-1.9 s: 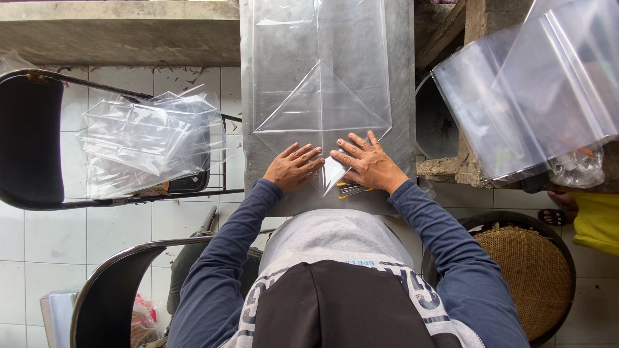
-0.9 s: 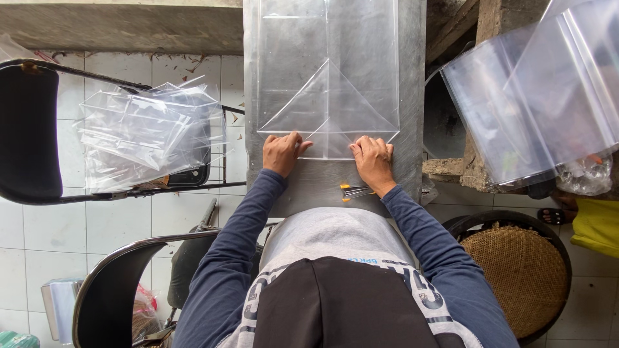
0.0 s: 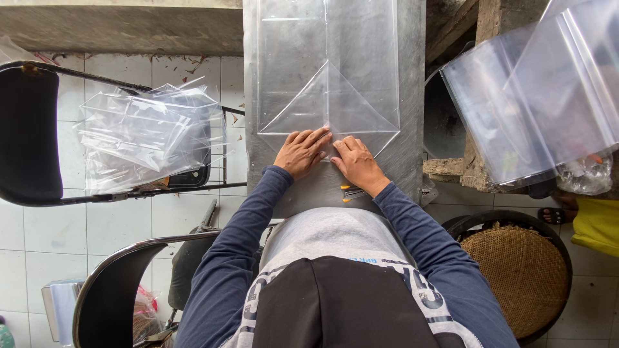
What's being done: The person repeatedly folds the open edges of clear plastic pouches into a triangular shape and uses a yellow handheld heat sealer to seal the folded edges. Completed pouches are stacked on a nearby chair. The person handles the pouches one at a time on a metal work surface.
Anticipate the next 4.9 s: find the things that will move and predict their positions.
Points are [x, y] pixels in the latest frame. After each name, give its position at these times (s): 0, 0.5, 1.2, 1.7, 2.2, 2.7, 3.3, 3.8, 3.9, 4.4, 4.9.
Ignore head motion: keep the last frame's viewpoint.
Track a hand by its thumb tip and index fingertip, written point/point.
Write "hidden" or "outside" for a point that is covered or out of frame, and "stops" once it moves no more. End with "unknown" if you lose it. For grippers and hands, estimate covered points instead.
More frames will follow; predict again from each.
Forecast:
left hand: [324, 154]/[329, 136] [333, 161]/[327, 125] [337, 145]/[331, 132] [309, 102]/[335, 102] [302, 101]/[329, 104] [331, 123]/[330, 113] [320, 118]/[324, 109] [289, 108]/[293, 105] [285, 109]/[288, 106] [317, 125]/[306, 118] [332, 137]/[311, 103]
right hand: [333, 160]/[335, 144] [330, 152]/[333, 121] [334, 121]/[334, 103] [326, 71]/[331, 65] [334, 122]/[334, 117] [351, 108]/[365, 100] [332, 119]/[352, 95] [333, 120]/[347, 103] [334, 120]/[348, 101] [333, 119]/[352, 94] [338, 123]/[358, 89]

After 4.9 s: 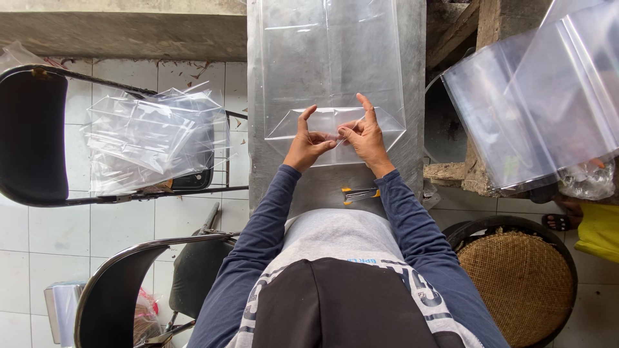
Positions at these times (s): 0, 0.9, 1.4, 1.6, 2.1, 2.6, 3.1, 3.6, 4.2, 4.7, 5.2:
yellow stapler-like sealer: [360, 195] [360, 195] [357, 195] [355, 189] [360, 142] [347, 142] [347, 143] [345, 142] [346, 143] [342, 144] [339, 143]
left hand: [333, 142]/[313, 108] [337, 145]/[316, 108] [337, 146]/[315, 108] [337, 146]/[314, 108] [337, 147]/[314, 108] [337, 147]/[315, 107] [337, 147]/[312, 107] [335, 147]/[311, 107] [337, 150]/[316, 111] [318, 138]/[302, 109] [317, 137]/[304, 125]
right hand: [340, 128]/[359, 95] [341, 129]/[356, 100] [363, 206]/[360, 187] [361, 196]/[362, 183] [368, 143]/[361, 140] [350, 149]/[348, 139] [347, 150]/[347, 139] [344, 150]/[347, 140] [345, 150]/[347, 144] [341, 148]/[339, 141] [337, 147]/[338, 143]

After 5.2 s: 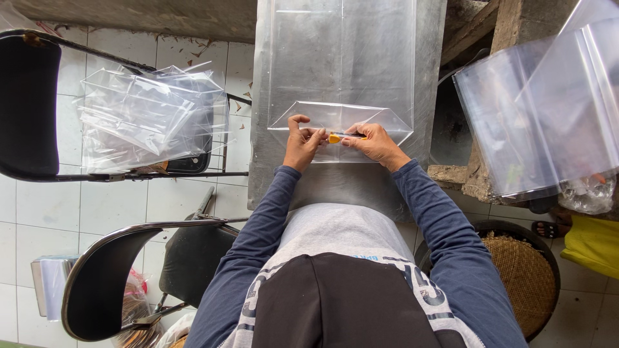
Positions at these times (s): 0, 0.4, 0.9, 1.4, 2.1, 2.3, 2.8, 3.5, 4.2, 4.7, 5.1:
yellow stapler-like sealer: [347, 138] [347, 139] [369, 139] [362, 139] [362, 131] [357, 135] [357, 135] [358, 152] [355, 154] [369, 179] [352, 188]
left hand: [323, 130]/[310, 118] [336, 144]/[335, 139] [343, 140]/[345, 135] [340, 140]/[341, 137] [335, 132]/[343, 127] [332, 126]/[344, 127] [336, 130]/[343, 134] [332, 147]/[334, 139] [343, 159]/[340, 154] [317, 136]/[310, 123] [344, 151]/[343, 121]
right hand: [344, 143]/[344, 139] [343, 145]/[344, 142] [367, 145]/[364, 135] [358, 143]/[358, 139] [361, 134]/[357, 133] [355, 136]/[351, 135] [355, 136]/[353, 137] [354, 155]/[353, 148] [349, 158]/[353, 153] [365, 185]/[364, 171] [339, 159]/[340, 133]

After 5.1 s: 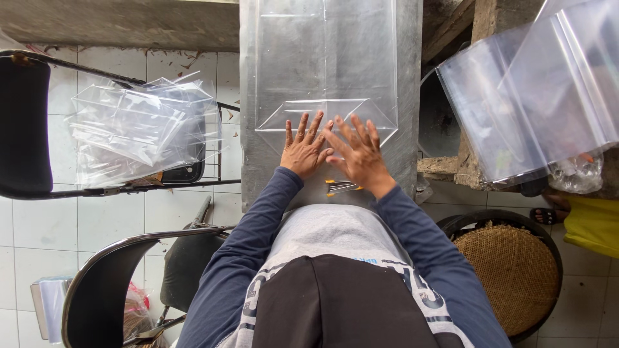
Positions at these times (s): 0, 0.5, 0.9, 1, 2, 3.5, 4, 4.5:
clear plastic pouch: [327, 77] [327, 71] [330, 66] [328, 66] [324, 112] [349, 111] [353, 114] [348, 110]
left hand: [335, 151]/[332, 121] [283, 121]/[279, 99] [276, 128]/[275, 102] [279, 128]/[280, 106] [249, 153]/[254, 138] [286, 108]/[269, 91] [286, 107]/[269, 94] [335, 146]/[338, 117]
right hand: [330, 159]/[329, 133] [345, 128]/[345, 105] [395, 128]/[398, 103] [393, 129]/[396, 103] [368, 167]/[358, 154] [407, 134]/[411, 145] [409, 142]/[416, 144] [356, 144]/[370, 118]

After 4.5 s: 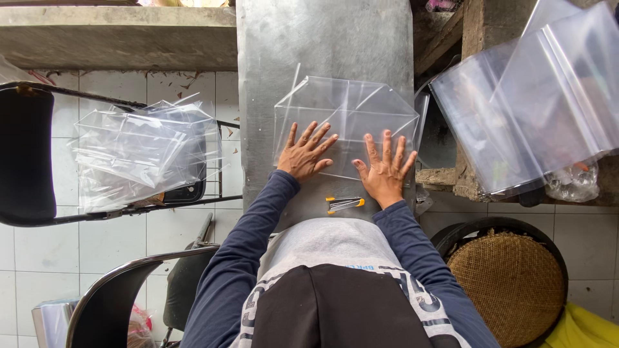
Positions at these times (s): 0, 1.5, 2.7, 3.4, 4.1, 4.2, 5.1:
clear plastic pouch: [345, 128] [331, 146] [337, 145] [312, 139] [168, 123] [151, 132] [128, 128]
left hand: [333, 164]/[336, 135] [268, 172]/[261, 171] [299, 156]/[291, 134] [297, 169]/[298, 168] [183, 160]/[173, 153] [169, 158]/[160, 153] [140, 162]/[141, 164]
right hand: [354, 161]/[367, 135] [391, 152]/[404, 139] [352, 168]/[369, 142] [349, 174]/[364, 145] [365, 162]/[377, 145] [367, 165]/[378, 148] [361, 152]/[369, 137]

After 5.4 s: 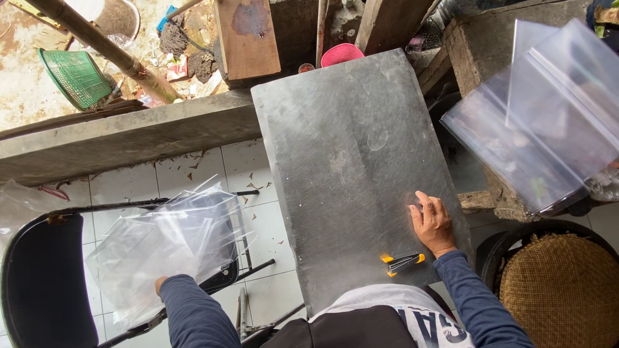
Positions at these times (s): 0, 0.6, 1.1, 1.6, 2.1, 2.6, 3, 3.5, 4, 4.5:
clear plastic pouch: [169, 246] [199, 265] stops
clear plastic pouch: [566, 104] [566, 104] [581, 97] [576, 103] [585, 109] outside [435, 166] [360, 212] [386, 185] [428, 156]
left hand: [165, 267]/[162, 271] [233, 303]/[221, 316] [250, 331]/[241, 338] [258, 305]/[250, 305] [258, 257]/[255, 254] [272, 240]/[269, 234] [357, 236]/[348, 220] [351, 233]/[345, 240] [449, 204]/[435, 208] [533, 238]/[518, 237]
right hand: [411, 206]/[417, 191] [472, 172]/[477, 167] [499, 174]/[513, 157] [509, 167]/[525, 173] outside outside [386, 263]/[385, 263] [402, 250]/[409, 243] [466, 238]/[472, 235] [490, 194]/[471, 168]

